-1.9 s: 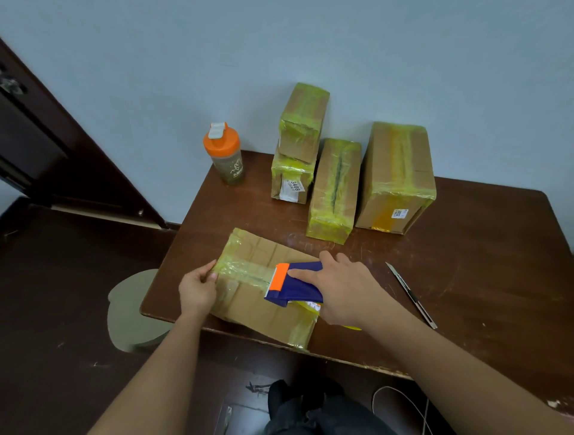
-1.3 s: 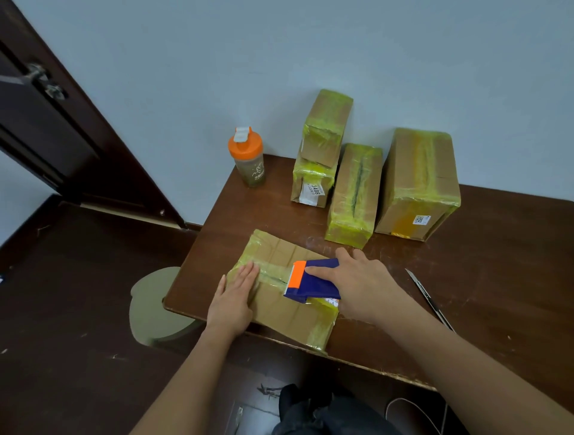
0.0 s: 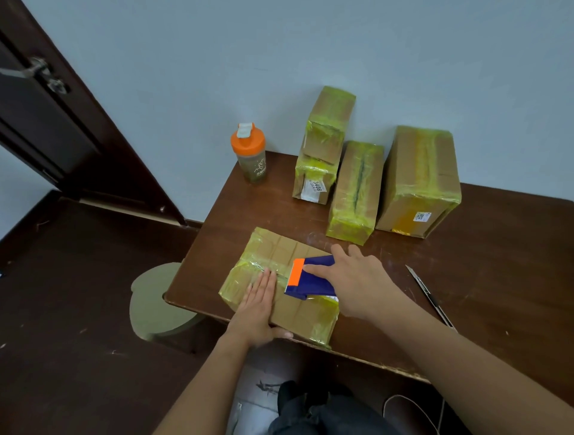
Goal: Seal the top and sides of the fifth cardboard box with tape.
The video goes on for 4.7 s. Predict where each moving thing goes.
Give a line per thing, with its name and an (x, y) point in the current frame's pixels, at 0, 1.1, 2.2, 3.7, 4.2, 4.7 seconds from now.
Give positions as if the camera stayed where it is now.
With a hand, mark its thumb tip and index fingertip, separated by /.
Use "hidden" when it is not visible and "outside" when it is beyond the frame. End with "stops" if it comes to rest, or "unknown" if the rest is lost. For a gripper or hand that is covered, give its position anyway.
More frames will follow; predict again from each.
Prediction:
flat taped cardboard box: (282, 287) (292, 286) (270, 267) (267, 246) stops
blue and orange tape dispenser with yellow tape: (317, 278) (356, 294) (334, 286) (329, 295) (338, 300) (325, 300)
left hand: (296, 332)/(270, 268) (315, 341)/(298, 271) (309, 307)/(282, 258) (291, 292)/(296, 258) (288, 295)/(298, 258) (287, 290)/(303, 261)
right hand: (333, 291)/(303, 255) (372, 312)/(347, 269) (348, 300)/(327, 260) (347, 316)/(327, 270) (353, 320)/(337, 274) (332, 300)/(334, 283)

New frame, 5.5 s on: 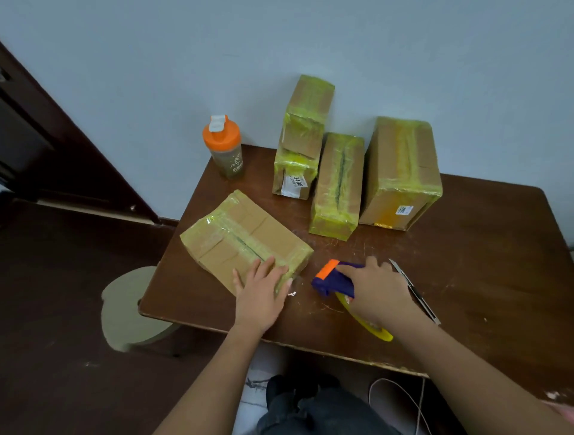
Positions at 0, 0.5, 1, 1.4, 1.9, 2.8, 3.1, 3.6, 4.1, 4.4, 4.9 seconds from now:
flat taped cardboard box: (247, 246) (246, 246) (248, 244) (243, 247) (238, 248) (252, 262) (253, 271) stops
blue and orange tape dispenser with yellow tape: (343, 285) (349, 272) (348, 272) (368, 286) stops
left hand: (290, 278)/(289, 265) (289, 278)/(283, 261) (295, 285)/(281, 262) (267, 294)/(259, 264) (269, 294)/(251, 264) (264, 317)/(259, 279) (247, 309)/(245, 274) (248, 293)/(236, 280) (248, 295)/(237, 286) (251, 299)/(239, 284) (234, 228)/(224, 222)
right hand: (347, 296)/(336, 263) (349, 293)/(351, 251) (347, 290)/(350, 249) (296, 284)/(284, 254) (278, 285)/(260, 260) (272, 311)/(270, 280) (274, 298)/(268, 276) (262, 306)/(261, 287) (263, 283)/(253, 257) (263, 274)/(259, 247) (269, 249)/(270, 222)

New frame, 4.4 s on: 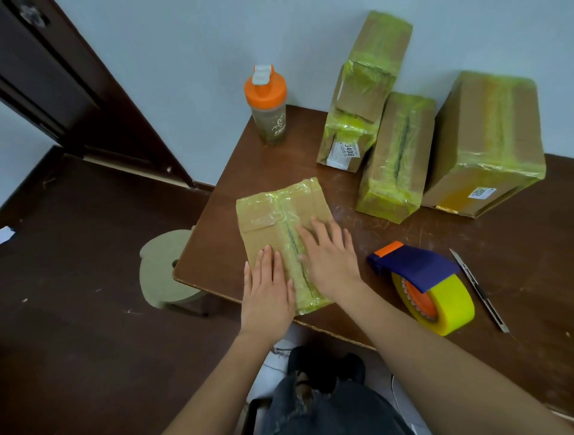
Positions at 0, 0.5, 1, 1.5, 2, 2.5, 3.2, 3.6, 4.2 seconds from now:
flat taped cardboard box: (294, 246) (294, 247) (297, 247) (296, 250) (296, 246) (284, 244) (275, 255) (277, 255) (313, 249)
blue and orange tape dispenser with yellow tape: (423, 281) (423, 281) (423, 281) (423, 281) (423, 281) (423, 281) (397, 275) (397, 270) (435, 276)
left hand: (289, 278)/(276, 260) (273, 199)/(262, 191) (271, 188)/(264, 200) (258, 195)/(261, 191) (242, 197)/(244, 208) (251, 250)/(245, 256) (323, 238)/(266, 215) (262, 241)/(226, 235) (280, 251)/(261, 250)
right hand: (303, 252)/(300, 222) (311, 225)/(314, 194) (282, 188)/(293, 192) (295, 200)/(296, 175) (307, 281)/(296, 256) (317, 248)/(337, 211) (374, 263)/(383, 221) (391, 291)/(401, 243) (450, 270)/(435, 230)

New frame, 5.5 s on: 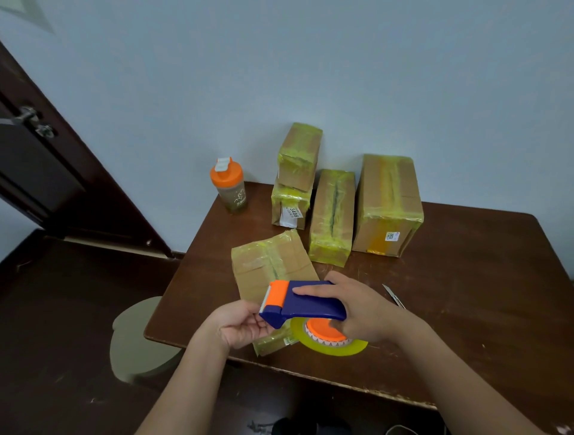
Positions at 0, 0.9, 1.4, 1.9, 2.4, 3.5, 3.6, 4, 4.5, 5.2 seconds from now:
flat taped cardboard box: (276, 287) (276, 287) (276, 287) (276, 287) (276, 287) (276, 287) (276, 287) (276, 287) (258, 283) (251, 283)
blue and orange tape dispenser with yellow tape: (314, 311) (311, 312) (323, 321) (328, 324) (352, 312) (310, 311) (311, 311) (323, 291) (298, 305) (280, 316)
left hand: (273, 316)/(280, 313) (261, 317)/(272, 304) (278, 314)/(281, 313) (263, 309)/(273, 300) (256, 309)/(260, 306) (223, 306)/(228, 319) (221, 308)/(226, 318) (234, 290)/(236, 300) (214, 300)/(215, 309) (198, 309)/(201, 316)
right hand: (324, 319)/(292, 281) (331, 332)/(303, 283) (332, 340)/(314, 292) (341, 350)/(323, 288) (363, 327)/(346, 289) (319, 317)/(283, 285) (318, 318)/(282, 285) (336, 294)/(297, 265) (313, 307)/(277, 278) (297, 320)/(255, 292)

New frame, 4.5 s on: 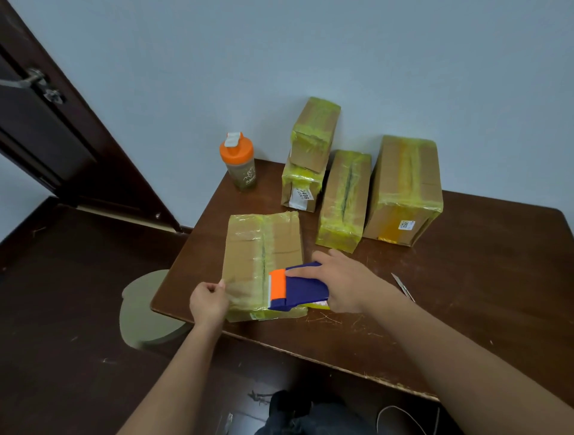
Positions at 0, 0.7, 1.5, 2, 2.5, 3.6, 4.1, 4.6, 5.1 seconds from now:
blue and orange tape dispenser with yellow tape: (303, 289) (281, 299) (283, 299) (278, 299) (277, 301) (280, 295) (277, 295) (305, 298) (321, 298)
left hand: (219, 279)/(220, 288) (203, 286)/(206, 293) (199, 294)/(202, 301) (199, 293)/(201, 301) (202, 297)/(204, 306) (213, 299)/(217, 291) (230, 297)/(222, 282) stops
right hand: (319, 293)/(284, 262) (302, 306)/(260, 275) (302, 305)/(259, 275) (296, 303)/(254, 276) (294, 303)/(252, 277) (296, 299)/(259, 271) (292, 296)/(254, 271) (330, 302)/(282, 273) (340, 301)/(298, 271)

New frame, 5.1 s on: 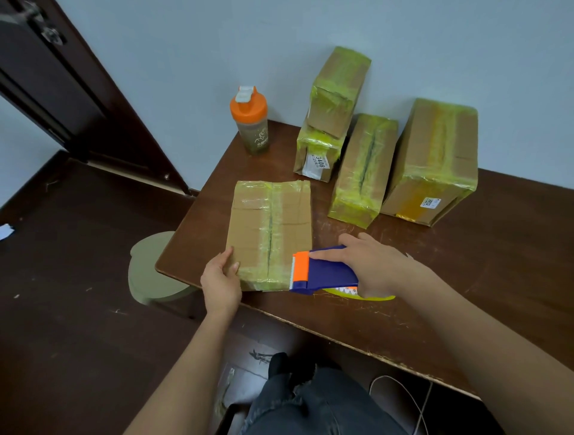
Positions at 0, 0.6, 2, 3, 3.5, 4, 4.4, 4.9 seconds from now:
flat taped cardboard box: (270, 235) (273, 234) (268, 227) (267, 223) (268, 224) (269, 226) (269, 226) (262, 227)
blue and orange tape dispenser with yellow tape: (330, 274) (333, 275) (312, 275) (307, 276) (352, 281) (352, 284) (345, 282) (357, 297)
left hand: (231, 264)/(227, 248) (258, 282)/(262, 261) (267, 276)/(270, 255) (264, 271)/(277, 253) (266, 269)/(275, 254) (261, 282)/(284, 265) (282, 280)/(290, 261) (280, 279)/(290, 262)
right hand: (350, 279)/(308, 244) (353, 284)/(313, 247) (339, 285)/(297, 248) (321, 293)/(300, 251) (357, 298)/(337, 252) (357, 297)/(332, 257) (350, 285)/(322, 255) (357, 287)/(357, 284)

